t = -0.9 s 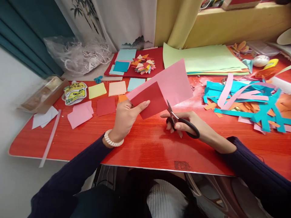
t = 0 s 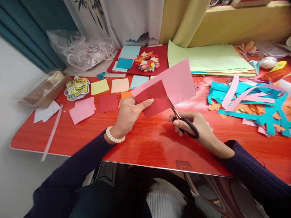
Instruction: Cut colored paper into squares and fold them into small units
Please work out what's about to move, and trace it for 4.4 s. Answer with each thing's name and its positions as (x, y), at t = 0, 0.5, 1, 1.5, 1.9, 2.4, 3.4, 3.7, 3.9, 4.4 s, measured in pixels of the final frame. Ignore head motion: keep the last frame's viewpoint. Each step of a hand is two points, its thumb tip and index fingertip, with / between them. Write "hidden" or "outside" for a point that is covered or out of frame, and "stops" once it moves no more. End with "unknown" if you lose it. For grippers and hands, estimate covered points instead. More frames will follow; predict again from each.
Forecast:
black-handled scissors: (178, 117) (178, 117) (179, 117) (179, 117) (180, 116) (180, 116) (181, 117) (191, 110) (198, 107) (193, 107)
red paper template square: (154, 99) (155, 101) (157, 105) (159, 109) (161, 112) (162, 114) (161, 134) (164, 120) (168, 109) (150, 100)
pink paper sheet: (171, 82) (172, 86) (172, 91) (171, 94) (171, 96) (170, 97) (164, 118) (173, 107) (182, 98) (164, 92)
left hand: (155, 101)/(137, 113) (157, 103)/(149, 110) (159, 106)/(157, 105) (162, 109)/(158, 112) (163, 112)/(162, 113) (165, 114)/(167, 114) (165, 132)/(165, 128) (167, 119)/(166, 110) (169, 112)/(172, 112) (159, 104)/(160, 109)
right hand: (169, 122)/(172, 127) (168, 121)/(173, 127) (168, 119)/(174, 128) (168, 119)/(179, 131) (172, 117)/(180, 131) (171, 117)/(180, 131) (167, 125)/(172, 118) (175, 115)/(182, 110) (180, 110)/(188, 107) (177, 113)/(176, 111)

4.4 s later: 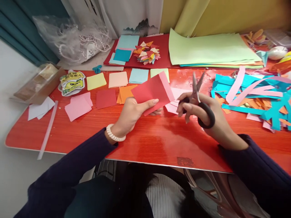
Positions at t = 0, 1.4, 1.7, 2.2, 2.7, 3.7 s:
black-handled scissors: (198, 102) (181, 115) (182, 116) (181, 117) (181, 115) (184, 112)
red paper template square: (150, 94) (151, 94) (152, 96) (155, 101) (157, 103) (162, 112)
pink paper sheet: (166, 85) (168, 83) (168, 85) (169, 90) (170, 93) hidden
left hand: (161, 99)/(161, 105) (162, 100)/(160, 108) (163, 101)/(162, 110) (164, 105)/(164, 114) (167, 108)/(166, 117) (171, 116)/(169, 125)
right hand: (180, 108)/(178, 107) (169, 120)/(177, 126) (169, 120)/(177, 127) (165, 118)/(177, 128) (168, 117)/(169, 102) (175, 111)/(182, 93)

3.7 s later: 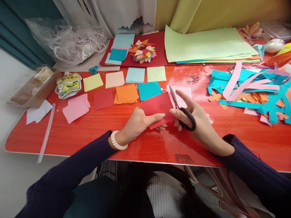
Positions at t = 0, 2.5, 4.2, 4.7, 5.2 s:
black-handled scissors: (179, 109) (173, 150) stops
red paper template square: (158, 110) (147, 108) hidden (171, 99) (180, 107)
left hand: (166, 114)/(165, 122) (154, 110)/(145, 117) (79, 113)/(72, 103) (81, 114)/(72, 98) (74, 111)/(70, 108)
right hand: (171, 109)/(178, 90) (166, 106)/(167, 109) unknown

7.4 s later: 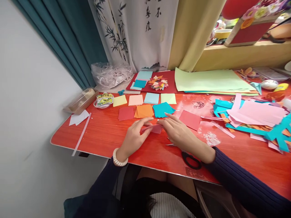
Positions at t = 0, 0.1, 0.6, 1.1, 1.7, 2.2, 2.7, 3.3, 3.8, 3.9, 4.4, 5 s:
stack of pink paper squares: (154, 128) (154, 128) (154, 126) (153, 127) (149, 129) (105, 115) hidden hidden (108, 116) stops
stack of red paper squares: (126, 113) (126, 113) (126, 113) (126, 113) (126, 113) (126, 113) (126, 113) (125, 114) (162, 121) (163, 120) (163, 123) (124, 113)
left hand: (152, 128)/(153, 120) (151, 126)/(154, 122) (152, 127)/(149, 112) (151, 129)/(151, 117) (147, 134)/(144, 126) (106, 118)/(104, 117) (124, 116)/(124, 108) (125, 113)/(124, 109) (160, 122)/(159, 110) (159, 123)/(159, 115) (158, 124)/(161, 115) (122, 110)/(123, 108)
right hand: (163, 127)/(156, 124) (162, 125)/(160, 114) (159, 127)/(156, 124) (159, 129)/(155, 127) (157, 131)/(157, 134) (156, 135)/(153, 131) (157, 133)/(154, 129) (156, 133)/(154, 128) (164, 121)/(161, 118) (164, 121)/(165, 116) (164, 124)/(165, 121) (159, 128)/(157, 124)

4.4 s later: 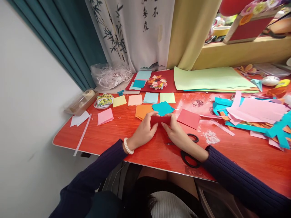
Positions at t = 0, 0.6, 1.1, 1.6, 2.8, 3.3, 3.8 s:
stack of red paper squares: (161, 122) (123, 113) stops
stack of orange paper squares: (143, 112) (143, 112) (146, 113) hidden (161, 118) (158, 120) (141, 115)
left hand: (157, 123)/(159, 115) (122, 110)/(123, 108) (144, 114)/(136, 107) unknown
right hand: (163, 123)/(163, 120) (157, 127)/(156, 124) (157, 128)/(155, 125) (157, 128)/(156, 125) (165, 120)/(165, 112) (165, 121)/(163, 116) (171, 109)/(172, 105)

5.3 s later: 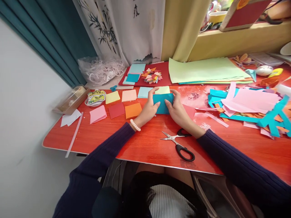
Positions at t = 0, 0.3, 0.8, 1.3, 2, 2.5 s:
stack of teal paper squares: (163, 103) (163, 104) (163, 104) (164, 104) (164, 106) (156, 109)
left hand: (159, 103)/(160, 88) (159, 104)/(167, 96) (159, 106)/(165, 100) (158, 107)/(166, 97) (159, 107)/(166, 99) (151, 105)/(152, 101)
right hand: (167, 101)/(169, 89) (167, 103)/(164, 93) (167, 106)/(166, 94) (166, 107)/(167, 95) (169, 108)/(169, 92) (178, 96)/(188, 79)

